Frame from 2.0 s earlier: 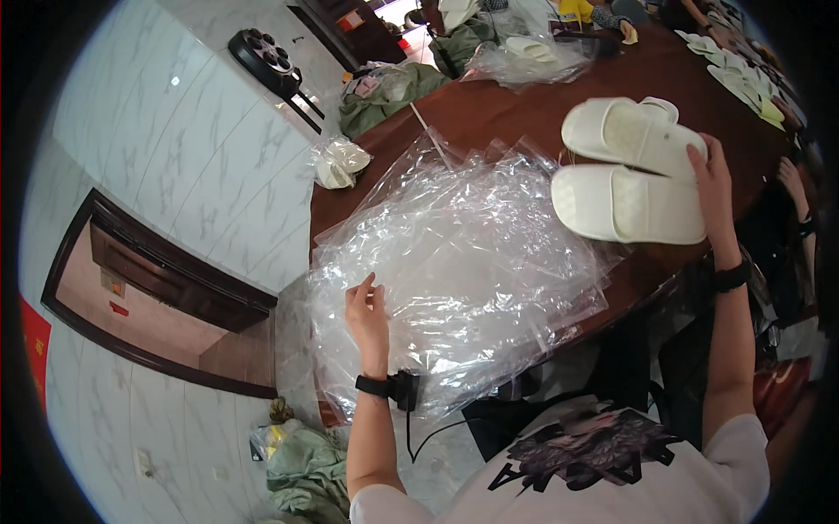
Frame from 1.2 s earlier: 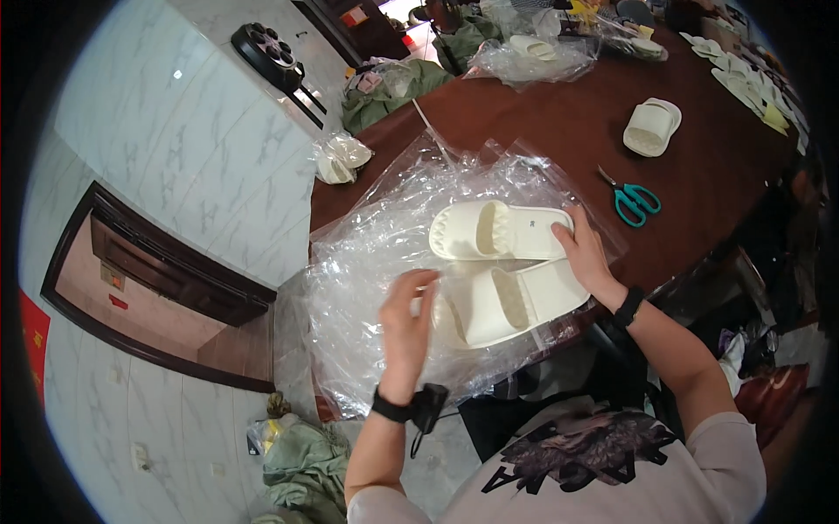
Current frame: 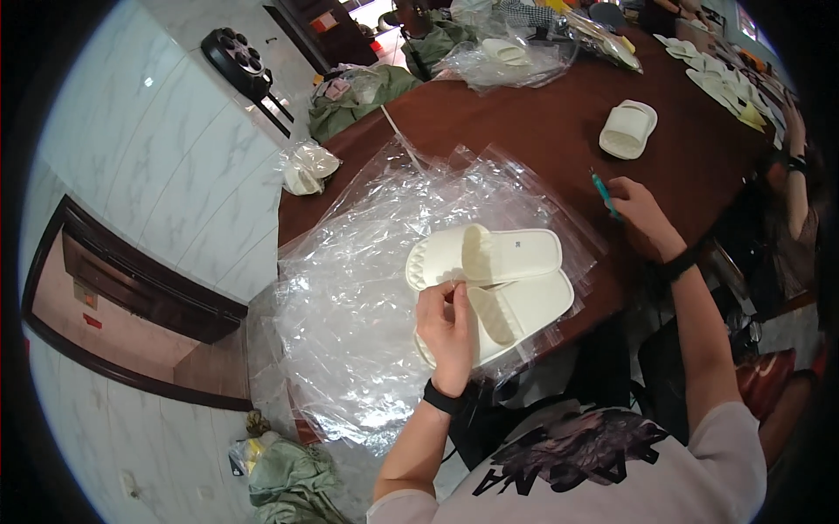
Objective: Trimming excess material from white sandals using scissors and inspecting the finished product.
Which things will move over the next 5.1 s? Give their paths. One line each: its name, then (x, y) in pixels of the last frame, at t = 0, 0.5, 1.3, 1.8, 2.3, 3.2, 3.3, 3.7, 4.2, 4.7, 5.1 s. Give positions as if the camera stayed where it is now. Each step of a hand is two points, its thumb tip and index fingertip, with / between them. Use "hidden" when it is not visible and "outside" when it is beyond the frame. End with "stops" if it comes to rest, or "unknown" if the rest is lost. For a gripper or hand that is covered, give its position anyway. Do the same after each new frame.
white slide sandal: (502, 316) (502, 316) (502, 316) (502, 316) (502, 316) (502, 316) (502, 316) (502, 316) (491, 316) (558, 241) (588, 247)
teal-handled scissors: (604, 194) (524, 249) (495, 275) (564, 203) (598, 196) stops
left hand: (461, 287)/(458, 288) (454, 288)/(454, 288) (457, 288)/(458, 288) (447, 292)/(453, 291) (342, 359)/(356, 345) (248, 346)/(253, 345) (250, 343)/(255, 342) (273, 344)/(271, 337) (349, 274)/(354, 260) (426, 295)/(425, 262) (425, 295)/(423, 265)
right hand: (606, 206)/(605, 187) (551, 266)/(527, 234) (517, 285)/(494, 254) (571, 216)/(561, 187) (530, 304)/(512, 272) (555, 285)/(540, 256) (554, 285)/(540, 256) (556, 294)/(540, 264) (486, 318)/(481, 286) (580, 271)/(569, 228) (592, 263)/(600, 241)

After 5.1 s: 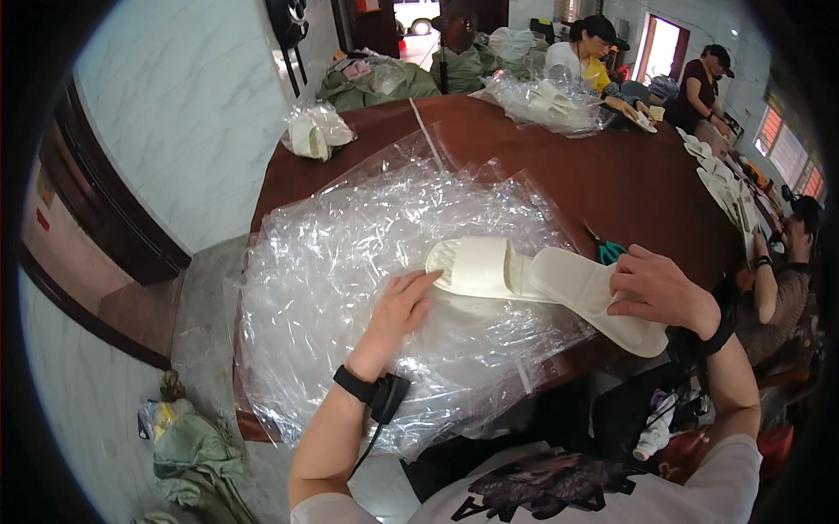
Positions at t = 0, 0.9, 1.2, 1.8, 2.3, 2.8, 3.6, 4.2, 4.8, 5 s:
white slide sandal: (496, 269) (512, 243) (648, 196) (657, 225) stops
white slide sandal: (596, 299) (546, 269) (654, 216) (661, 221) stops
white slide sandal: (325, 128) (325, 128) (325, 128) (325, 128) (325, 128) (326, 132) (552, 112) (523, 231) (533, 230) (533, 232)
white slide sandal: (308, 138) (308, 138) (308, 138) (308, 138) (308, 138) (311, 134) (548, 112) (510, 274) (505, 280) (505, 280)
clear plastic bag: (317, 131) (317, 131) (317, 131) (317, 131) (317, 131) (320, 130) (552, 87) (496, 235) (529, 225) (529, 228)
left hand: (427, 303)/(436, 271) (424, 307)/(419, 269) (428, 305)/(430, 278) (411, 325)/(420, 297) (278, 169)/(288, 170) (328, 153)/(319, 140) outside (387, 175)/(366, 155) (387, 151)/(379, 142) (386, 154)/(376, 139)
right hand: (613, 312)/(623, 295) (560, 263)/(564, 249) (652, 194)/(660, 186) (507, 343)/(488, 303) (513, 346)/(493, 306) (516, 356)/(497, 314) (494, 337)/(485, 298) (505, 314)/(495, 290) (559, 350)/(545, 323) (603, 261)/(597, 251)

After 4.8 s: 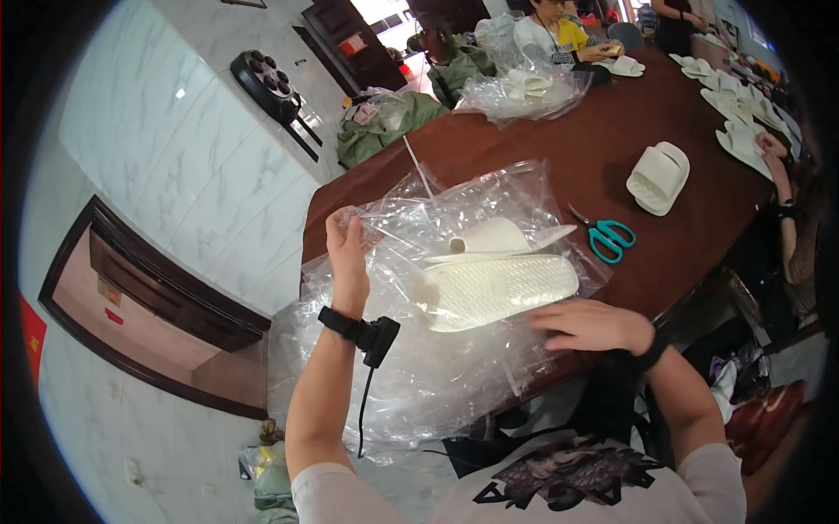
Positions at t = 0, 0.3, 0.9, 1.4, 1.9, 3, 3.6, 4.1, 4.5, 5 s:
teal-handled scissors: (603, 234) (603, 234) (603, 234) (603, 234) (603, 234) (581, 261) (539, 279) (510, 290) (500, 276) (509, 298)
white slide sandal: (498, 240) (502, 241) (522, 197) (523, 128) (471, 273) stops
white slide sandal: (498, 290) (498, 290) (493, 256) (478, 302) (459, 351) stops
clear plastic bag: (461, 249) (450, 257) (398, 294) (398, 294) hidden hidden hidden hidden hidden hidden
left hand: (356, 218)/(351, 211) (355, 221)/(347, 209) (406, 301)/(382, 273) (385, 293)/(369, 273) (408, 305)/(411, 300) (461, 302)/(466, 298) (484, 316)/(478, 308) (458, 298)/(463, 299) (440, 296)/(449, 296) (447, 301)/(454, 301)
right hand: (550, 347)/(535, 323) (583, 245)/(575, 236) (571, 207)/(570, 191) (586, 165)/(580, 147) (565, 272)/(560, 263) (578, 257)/(568, 234) (559, 293)/(534, 251) (531, 309)/(502, 270) (525, 295)/(506, 260) (536, 304)/(509, 279)

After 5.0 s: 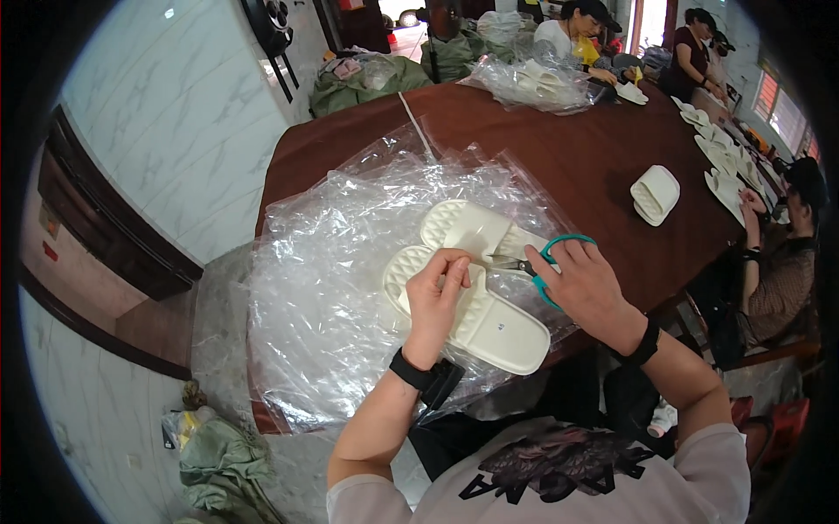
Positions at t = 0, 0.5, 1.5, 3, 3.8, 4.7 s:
teal-handled scissors: (535, 267) (539, 249) (601, 236) stops
white slide sandal: (482, 236) (482, 236) (482, 236) (482, 236) (498, 244) (572, 305)
white slide sandal: (471, 313) (471, 313) (471, 313) (471, 313) (473, 312) (473, 279)
left hand: (465, 260)/(471, 262) (487, 283)/(488, 275) (353, 255)/(376, 247) (222, 311)/(220, 300) (422, 309)/(417, 280) (443, 314)/(424, 295)
right hand: (555, 279)/(536, 248) (549, 273)/(539, 228) (521, 300)/(511, 270) (535, 318)/(521, 296) (476, 239)/(447, 226) (606, 300)/(605, 300)

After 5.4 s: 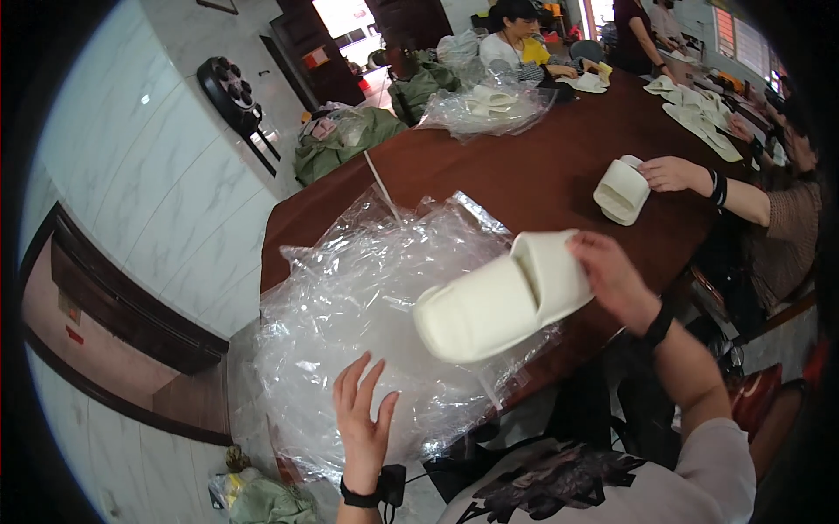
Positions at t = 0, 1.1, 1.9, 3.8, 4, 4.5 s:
teal-handled scissors: (563, 259) (563, 259) (563, 259) (646, 243) (642, 239) (673, 244)
white slide sandal: (531, 286) (600, 139) stops
white slide sandal: (482, 309) (588, 139) stops
stack of clear plastic bags: (393, 327) (393, 327) (399, 339) (533, 206) (514, 220) (514, 220)
left hand: (394, 395)/(379, 363) (364, 410)/(344, 381) (302, 421)/(276, 405) (476, 256)/(431, 248) (448, 287)/(413, 267) (385, 393)/(365, 374)
right hand: (569, 242)/(564, 244) (510, 330)/(482, 303) (507, 313)/(464, 307) (645, 263)/(657, 252) (637, 252)/(644, 247) (674, 251)/(685, 244)

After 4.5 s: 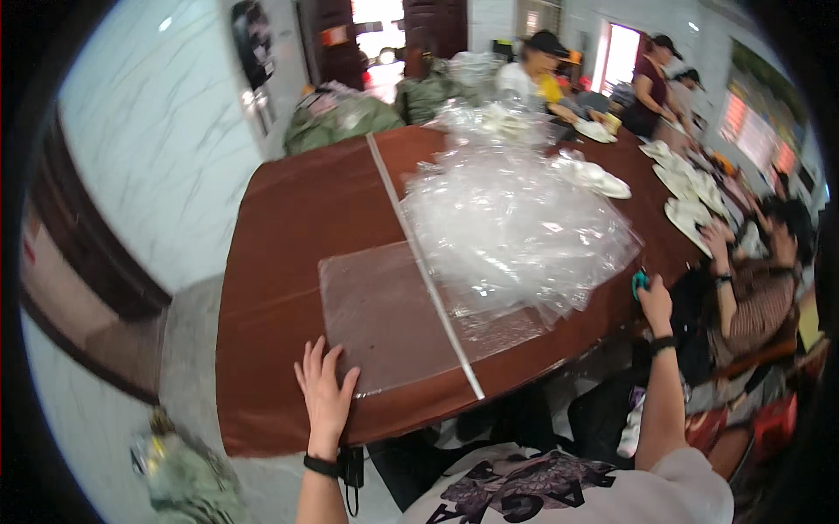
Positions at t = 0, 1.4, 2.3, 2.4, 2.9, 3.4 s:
teal-handled scissors: (641, 282) (547, 223) stops
left hand: (354, 371)/(337, 348) (327, 391)/(318, 371) (325, 380)/(307, 364) (322, 387)/(308, 371) outside outside
right hand: (641, 288)/(651, 285) (602, 261)/(594, 244) (627, 401)/(622, 393) (620, 405)/(617, 401) (590, 409)/(589, 421) (544, 373)/(548, 377)

